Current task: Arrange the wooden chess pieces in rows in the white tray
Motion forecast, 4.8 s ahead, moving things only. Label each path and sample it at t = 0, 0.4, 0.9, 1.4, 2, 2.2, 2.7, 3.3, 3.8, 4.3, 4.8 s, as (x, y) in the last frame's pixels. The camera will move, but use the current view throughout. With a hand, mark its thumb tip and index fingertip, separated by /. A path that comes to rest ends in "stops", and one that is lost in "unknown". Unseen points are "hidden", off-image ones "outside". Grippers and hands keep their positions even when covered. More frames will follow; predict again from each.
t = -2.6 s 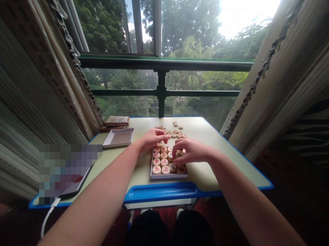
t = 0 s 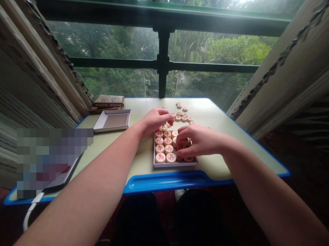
round wooden chess piece with black character: (183, 153) (186, 156) (187, 157) (188, 156) stops
left hand: (178, 116)/(174, 122) (178, 117)/(173, 123) (177, 119)/(173, 124) (176, 118)/(172, 123) (174, 114)/(169, 121) (173, 114)/(169, 121) (168, 120)/(170, 118) (161, 117)/(163, 117) (159, 117)/(161, 117) stops
right hand: (179, 152)/(180, 152) (183, 153)/(182, 157) (185, 154)/(183, 158) (186, 153)/(185, 158) (185, 153)/(189, 154) (184, 155)/(191, 156) (183, 120)/(177, 120) (180, 122)/(177, 123) (183, 127)/(183, 125) (185, 123)/(183, 122) (182, 150)/(176, 148)

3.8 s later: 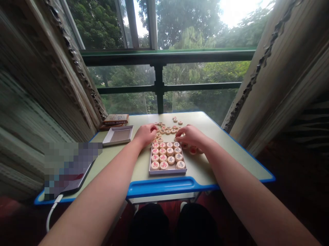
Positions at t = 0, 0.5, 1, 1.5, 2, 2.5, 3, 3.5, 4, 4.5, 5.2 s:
left hand: (155, 132)/(158, 132) (155, 132)/(157, 132) (155, 131)/(157, 131) (155, 132)/(157, 133) (155, 132)/(158, 133) (155, 132)/(158, 133) (155, 134)/(159, 134) (151, 134)/(158, 132) (147, 134)/(152, 129) (148, 133)/(153, 131) (147, 135)/(150, 135)
right hand: (175, 140)/(176, 138) (176, 137)/(175, 136) (172, 160)/(168, 158) (174, 162)/(169, 160) (175, 162)/(169, 160) (172, 146)/(168, 148) (179, 135)/(173, 132) (177, 134)/(169, 132) (178, 136)/(170, 137) (173, 134)/(169, 126) (173, 134)/(171, 134)

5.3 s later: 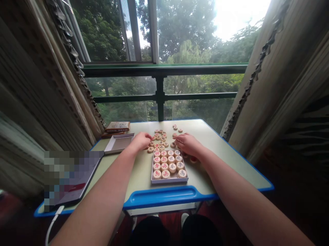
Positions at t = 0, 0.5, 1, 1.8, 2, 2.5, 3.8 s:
round wooden chess piece: (153, 139) (154, 141) (169, 141) (173, 171) (173, 172) (173, 173) (172, 176)
left hand: (150, 143)/(153, 141) (158, 143)/(156, 140) (172, 142)/(172, 139) (165, 137)/(165, 136) (164, 136)/(163, 135) (162, 135)/(161, 135) (157, 133)/(158, 132)
right hand: (175, 141)/(173, 139) (175, 141)/(172, 140) (169, 146)/(167, 142) (176, 177)/(175, 170) (176, 179)/(174, 170) (175, 175)/(173, 173) (176, 175)/(175, 178)

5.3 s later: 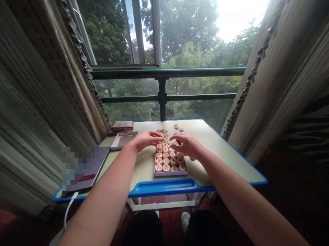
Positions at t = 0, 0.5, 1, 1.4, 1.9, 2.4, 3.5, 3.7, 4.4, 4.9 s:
round wooden chess piece with black character: (161, 139) (168, 143) (171, 146) (175, 145) (175, 163) (175, 165) stops
left hand: (165, 139)/(163, 138) (168, 144)/(160, 140) (166, 141)/(159, 139) (160, 133)/(153, 133) (162, 135)/(156, 135) (162, 138)/(156, 137) (161, 138)/(156, 138) (161, 138)/(156, 138) (160, 131)/(158, 138) (160, 133)/(157, 138)
right hand: (171, 146)/(169, 141) (168, 147)/(169, 141) (170, 149)/(171, 146) (173, 148)/(175, 144) (176, 169)/(177, 161) (175, 172)/(177, 163) (176, 167)/(174, 163) (177, 166)/(173, 164) (176, 161)/(172, 160) (181, 170)/(167, 146)

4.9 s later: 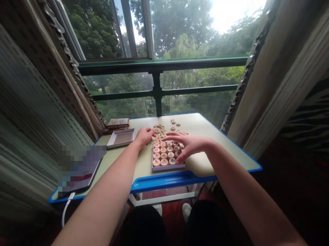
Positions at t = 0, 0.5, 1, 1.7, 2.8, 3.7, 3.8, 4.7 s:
left hand: (156, 129)/(154, 134) (158, 129)/(155, 135) (158, 130)/(155, 134) (158, 130)/(155, 135) (158, 131)/(155, 135) (154, 129)/(153, 135) (149, 126)/(151, 133) (108, 122)/(109, 122)
right hand: (178, 164)/(163, 141) (169, 147)/(167, 147) (174, 140)/(168, 143) (166, 148)/(163, 147) (170, 134)/(169, 129) (176, 126)/(175, 128) (172, 125)/(171, 126) (121, 116)/(122, 120)

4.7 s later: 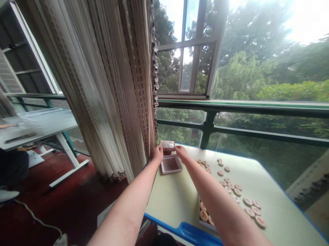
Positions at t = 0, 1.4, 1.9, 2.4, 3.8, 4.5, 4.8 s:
printed chess box lid: (168, 146) (217, 206) (216, 188) (217, 196) (213, 204) stops
right hand: (174, 146)/(173, 148) (241, 211)/(235, 205) (239, 216)/(239, 194) (243, 219)/(234, 202) (236, 223)/(231, 223) (230, 215)/(226, 203) (226, 211)/(222, 192)

